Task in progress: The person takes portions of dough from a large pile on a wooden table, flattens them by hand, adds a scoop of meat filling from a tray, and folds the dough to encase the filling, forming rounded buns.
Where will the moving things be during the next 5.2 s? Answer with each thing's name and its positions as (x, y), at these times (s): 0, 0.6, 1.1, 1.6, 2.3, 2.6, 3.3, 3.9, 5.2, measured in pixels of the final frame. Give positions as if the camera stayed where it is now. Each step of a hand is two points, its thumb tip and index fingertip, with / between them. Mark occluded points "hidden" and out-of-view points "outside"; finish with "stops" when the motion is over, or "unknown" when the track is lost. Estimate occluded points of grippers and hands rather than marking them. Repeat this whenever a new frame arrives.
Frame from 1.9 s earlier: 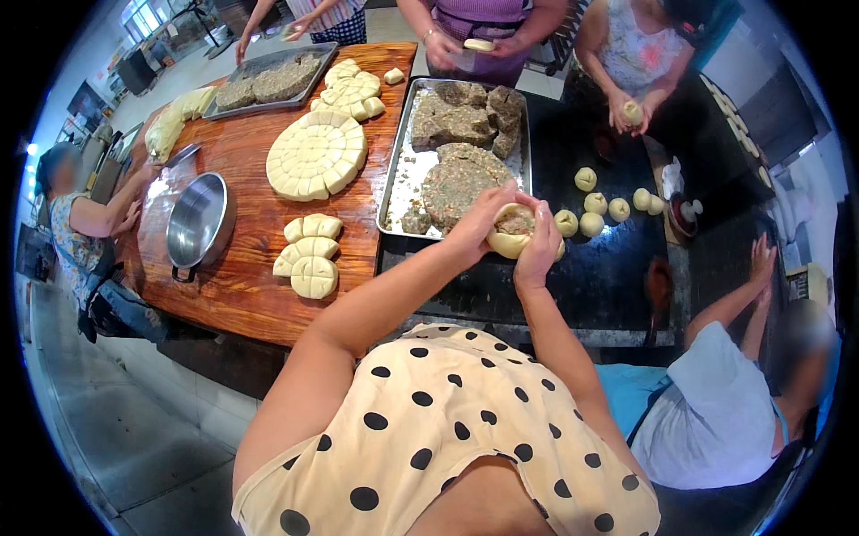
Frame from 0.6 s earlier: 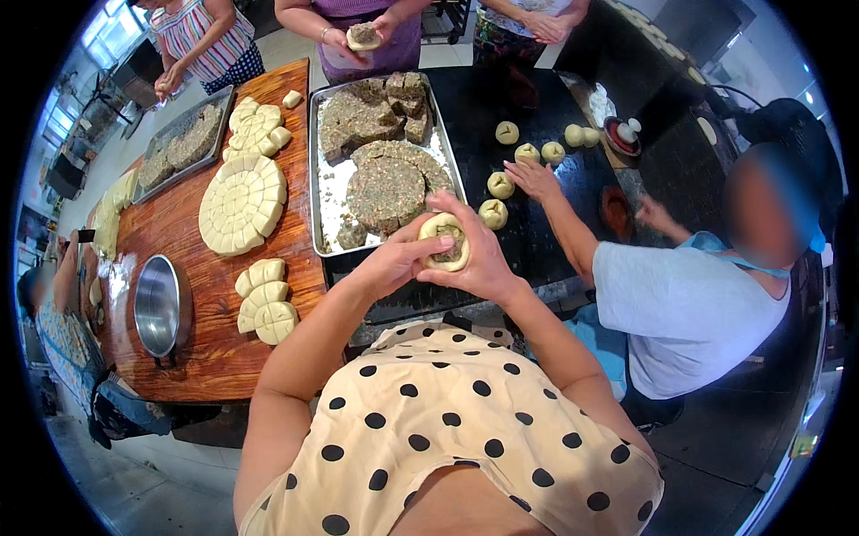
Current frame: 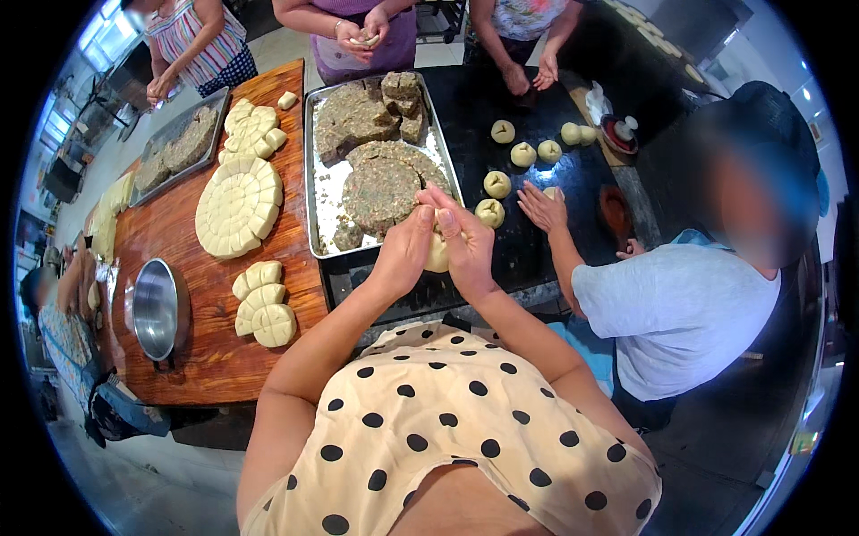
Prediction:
round filled dough bun: (435, 248) (423, 237) (416, 232) (426, 229) (434, 242) (448, 233) (446, 254) (500, 149) (500, 149)
small cluster of dough portions: (274, 326) (274, 326) (274, 326) (274, 326) (274, 326) (274, 326) (274, 326) (274, 326) (311, 331)
left hand: (429, 209)/(439, 208) (400, 195)/(440, 191) (399, 187)/(438, 186) (400, 186)/(432, 182) (459, 181)/(494, 194) (444, 192)/(465, 197) (434, 208)/(457, 212) (401, 247)/(408, 250) (290, 323)/(304, 316)
right hand: (438, 213)/(430, 189) (401, 234)/(413, 225) (405, 225)/(413, 213) (423, 209)/(418, 195) (439, 227)/(434, 198) (442, 226)/(477, 167) (457, 222)/(454, 216) (517, 137)/(516, 132) (314, 328)/(325, 317)

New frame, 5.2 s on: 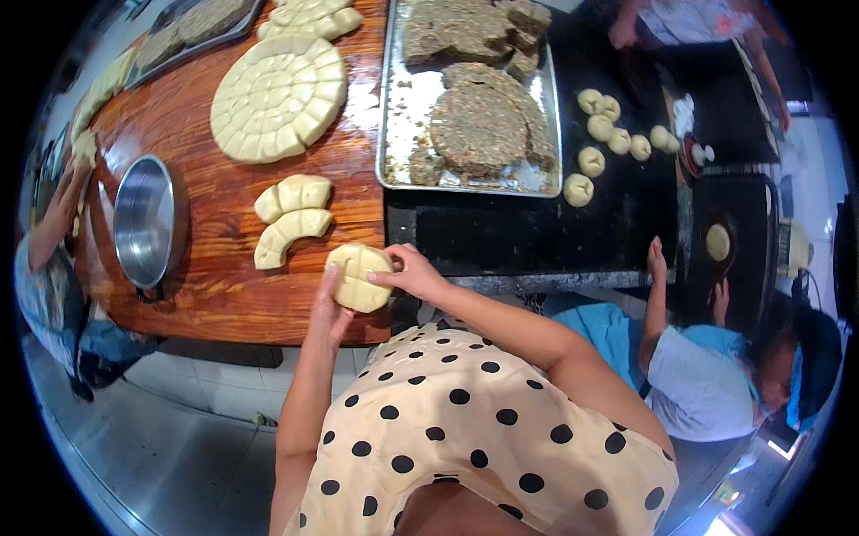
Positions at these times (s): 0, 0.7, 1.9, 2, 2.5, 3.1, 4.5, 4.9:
small cluster of dough portions: (360, 277) (449, 223) (452, 233) stops
pale dough portion: hidden (543, 245) (548, 250) (547, 254) (550, 244) (552, 246) (485, 259) (470, 270)
left hand: (335, 265)/(349, 255) (487, 235)/(484, 223) (512, 245)/(515, 246) (499, 252)/(501, 253) (476, 260)/(478, 261) (472, 261)/(475, 264) (477, 260)/(486, 242) (461, 266)/(471, 253)
right hand: (368, 277)/(376, 260) (550, 234)/(542, 242) (556, 217)/(581, 211) (557, 211)/(583, 205) (546, 224)/(572, 212) (568, 240)/(578, 238) (529, 154)/(559, 144) (520, 152)/(550, 143)

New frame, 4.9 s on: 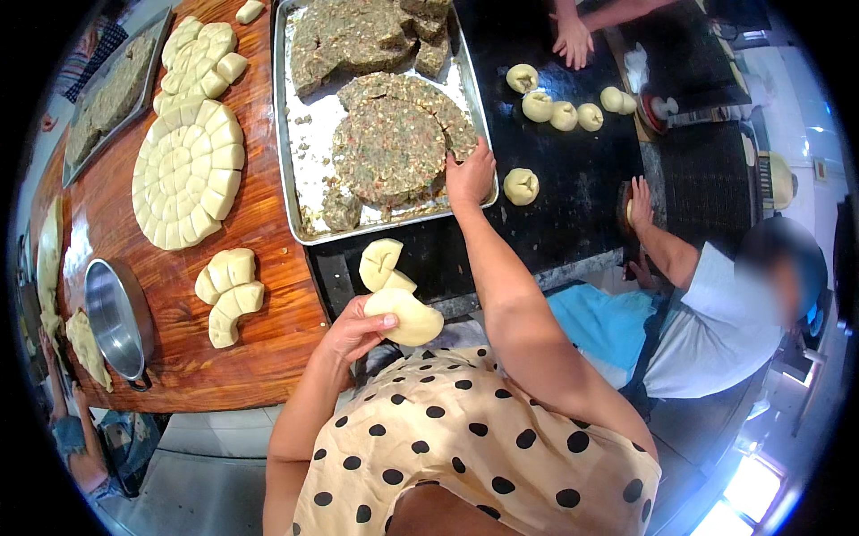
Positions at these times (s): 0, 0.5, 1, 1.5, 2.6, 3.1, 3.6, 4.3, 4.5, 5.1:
pale dough portion: (404, 318) (408, 247) (460, 210) (488, 214) (441, 228) (447, 207) (432, 214) (436, 178) (440, 196) (452, 203)
chunk of speckled brown filling: (463, 145) (468, 188) (469, 219) (506, 220) (450, 238) (456, 216) (442, 222) (447, 185) (448, 201) hidden
left hand: (391, 318)/(403, 296) (389, 231)/(406, 224) (445, 196)/(446, 183) (490, 197)/(486, 182) (427, 189)/(448, 188) (416, 174)/(451, 175) (402, 173)/(432, 174) (405, 142)/(436, 139) (410, 150)/(434, 157) (426, 182)/(439, 159)
right hand: (449, 156)/(481, 137) (454, 206)/(481, 169) (471, 235)/(491, 170) (516, 184)/(496, 170) (469, 194)/(457, 163) (482, 175)/(472, 169) (464, 178)/(446, 160) (472, 156)/(459, 134) (465, 164)/(448, 141) (464, 178)/(461, 153)

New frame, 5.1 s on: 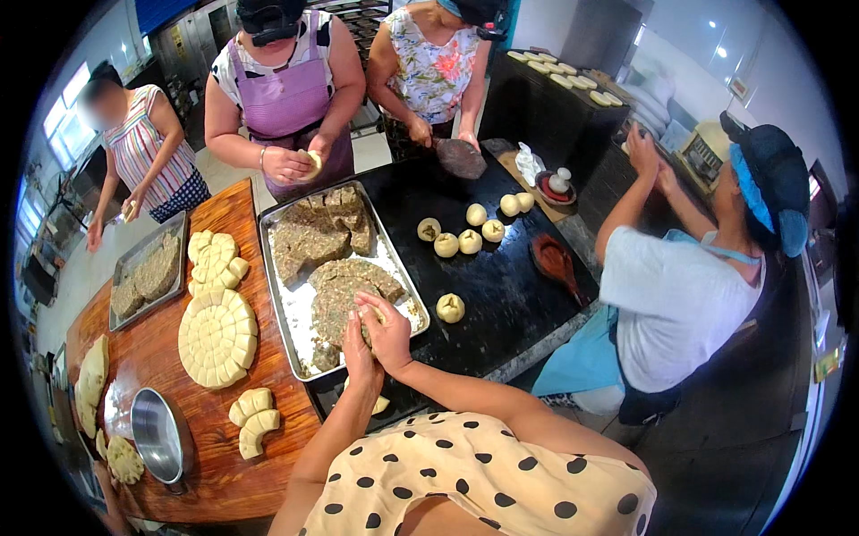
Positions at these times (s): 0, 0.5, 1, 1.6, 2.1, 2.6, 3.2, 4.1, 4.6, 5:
pale dough portion: (370, 324) (378, 337) (380, 331) (385, 334) (394, 329) (406, 342) (411, 351) (424, 352) (412, 334) (401, 332)
chunk of speckled brown filling: hidden hidden hidden (385, 332) (392, 329) (409, 343) (412, 351) (425, 353) (415, 335) hidden
left hand: (350, 315)/(362, 303) (369, 299)/(386, 309) (367, 311)/(378, 304) (386, 328)/(387, 313) (381, 314)/(395, 297) (408, 334)/(415, 319) (414, 344)/(419, 325) (418, 335)/(424, 316) (372, 306)/(396, 279) (374, 290)/(421, 282)
right hand: (366, 306)/(362, 293) (383, 303)/(373, 302) (381, 309)/(376, 297) (377, 358)/(385, 292) (386, 356)/(396, 300) (394, 357)/(401, 304) (405, 370)/(400, 315) (406, 360)/(405, 325) (391, 343)/(398, 299) (382, 337)/(377, 322)

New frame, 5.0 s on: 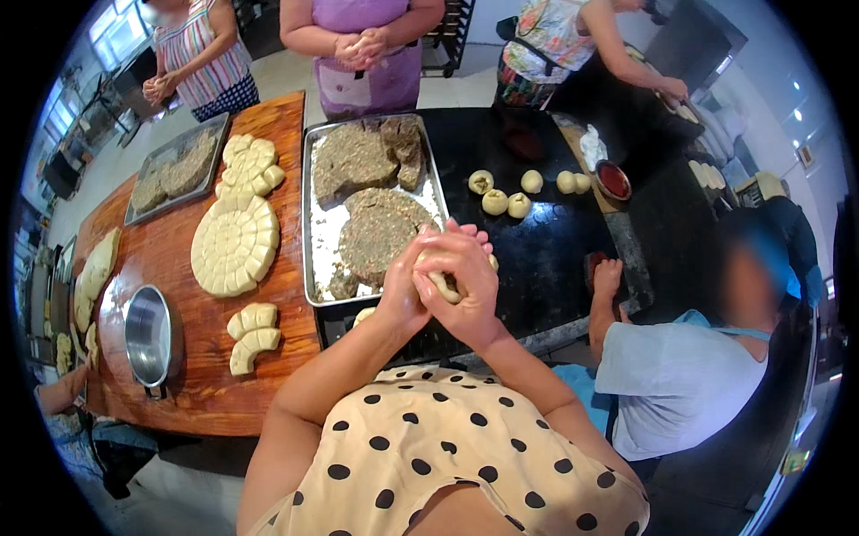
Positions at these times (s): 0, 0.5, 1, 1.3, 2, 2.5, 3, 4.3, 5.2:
pale dough portion: (442, 277) (445, 293) (448, 312) (436, 273) (452, 277) (451, 300) (531, 243) (547, 215) (547, 215)
pale dough portion: hidden hidden hidden hidden hidden hidden hidden (449, 324) (453, 344)
left hand: (422, 225)/(473, 229) (439, 236)/(490, 245) (444, 242)/(492, 263) (440, 214)/(490, 237) (445, 241)/(462, 241) (442, 264)/(455, 267) (454, 254)/(464, 261) (416, 348)/(417, 345) (424, 350)/(431, 347)
right hand: (422, 278)/(422, 260) (437, 288)/(437, 271) (424, 326)/(429, 304) (423, 284)/(435, 253) (455, 264)/(448, 238) (442, 282)/(443, 266) (557, 220)/(537, 213) (451, 344)/(455, 319) (452, 312)/(480, 297)

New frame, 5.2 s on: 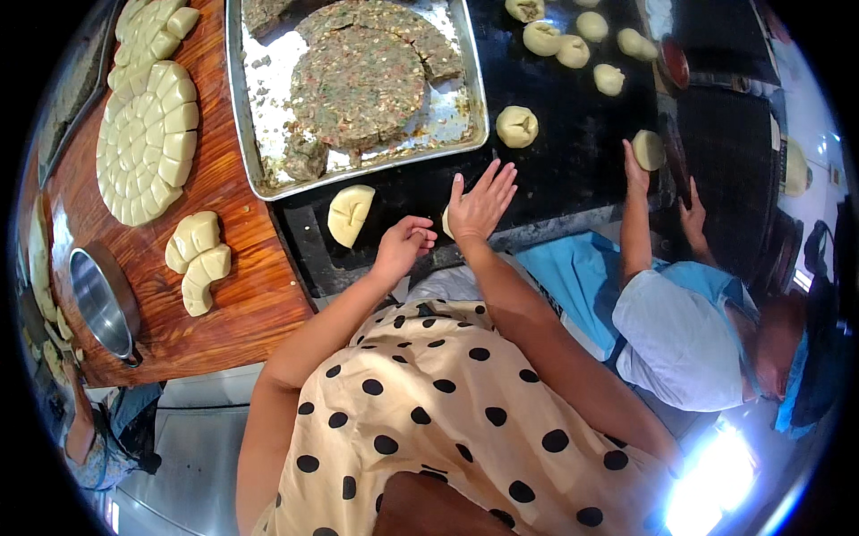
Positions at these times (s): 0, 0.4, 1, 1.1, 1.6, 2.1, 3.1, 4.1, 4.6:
pale dough portion: (459, 221) (466, 213) (469, 212) (462, 211) (462, 207) (446, 251) (376, 219) (421, 137) (445, 138)
chunk of speckled brown filling: hidden hidden hidden hidden (441, 63) (441, 63) (449, 90) (437, 152) (452, 149)
left hand: (423, 231)/(431, 225) (404, 243)/(413, 241) (372, 260)/(381, 257) (374, 262)/(383, 260) (403, 241)/(410, 240) (430, 211)/(453, 217) (371, 205)/(377, 195) (409, 122)/(418, 97) (443, 128)/(438, 95)
right hand: (460, 176)/(500, 161) (472, 164)/(512, 156) (443, 172)/(479, 153) (451, 184)/(485, 161) (479, 199)/(502, 185) (460, 248)/(463, 231) (439, 105)/(470, 66) (488, 114)/(447, 78) (492, 101)/(479, 75)

